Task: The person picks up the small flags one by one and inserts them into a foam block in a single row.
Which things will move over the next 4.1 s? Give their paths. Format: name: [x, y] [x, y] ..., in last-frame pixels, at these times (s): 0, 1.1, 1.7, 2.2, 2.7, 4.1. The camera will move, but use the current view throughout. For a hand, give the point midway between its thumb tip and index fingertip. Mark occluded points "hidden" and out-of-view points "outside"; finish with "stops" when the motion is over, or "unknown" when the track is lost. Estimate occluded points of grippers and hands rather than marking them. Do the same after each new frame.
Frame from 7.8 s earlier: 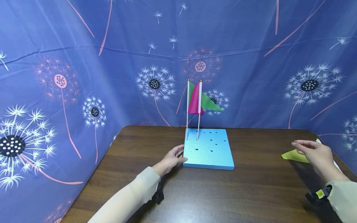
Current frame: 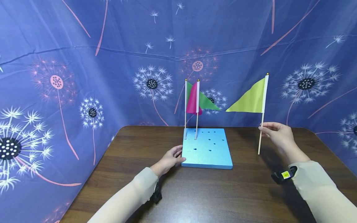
yellow-green triangular flag on a stick: [254, 100] [231, 94] [224, 93] [220, 92] [215, 92] [207, 101]
right hand: [265, 127] [243, 119] [234, 117] [229, 116] [222, 115] [214, 121]

